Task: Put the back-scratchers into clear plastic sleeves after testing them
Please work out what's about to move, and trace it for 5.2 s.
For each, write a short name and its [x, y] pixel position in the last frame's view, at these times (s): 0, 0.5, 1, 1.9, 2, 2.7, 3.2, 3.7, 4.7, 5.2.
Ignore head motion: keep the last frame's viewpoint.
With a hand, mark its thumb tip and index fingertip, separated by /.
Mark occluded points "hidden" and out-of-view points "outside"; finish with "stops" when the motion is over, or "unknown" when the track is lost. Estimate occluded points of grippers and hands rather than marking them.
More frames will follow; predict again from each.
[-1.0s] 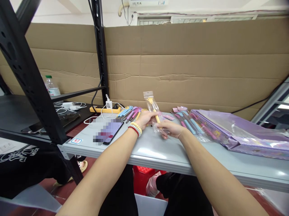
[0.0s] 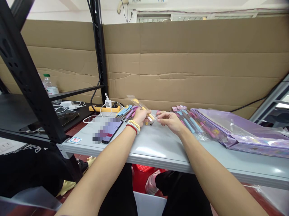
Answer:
yellow back-scratcher in clear sleeve: [142, 107] [148, 99] [147, 99] [152, 96] [152, 96] [158, 97] [160, 105] [157, 103] [155, 110] [155, 115]
left hand: [153, 110]/[148, 109] [159, 114]/[154, 108] [157, 114]/[153, 107] [162, 120]/[159, 108] [163, 119]/[160, 109] [161, 115]/[157, 113] [161, 116]/[155, 110] [160, 119]/[161, 116] [158, 121]/[158, 120] [155, 122]/[156, 121]
right hand: [156, 121]/[157, 120] [154, 120]/[157, 121] [153, 121]/[155, 122] [156, 117]/[160, 118] [157, 117]/[161, 115] [160, 114]/[164, 117] [158, 115]/[164, 118] [158, 115]/[160, 119] [155, 118]/[159, 123] [155, 120]/[159, 125]

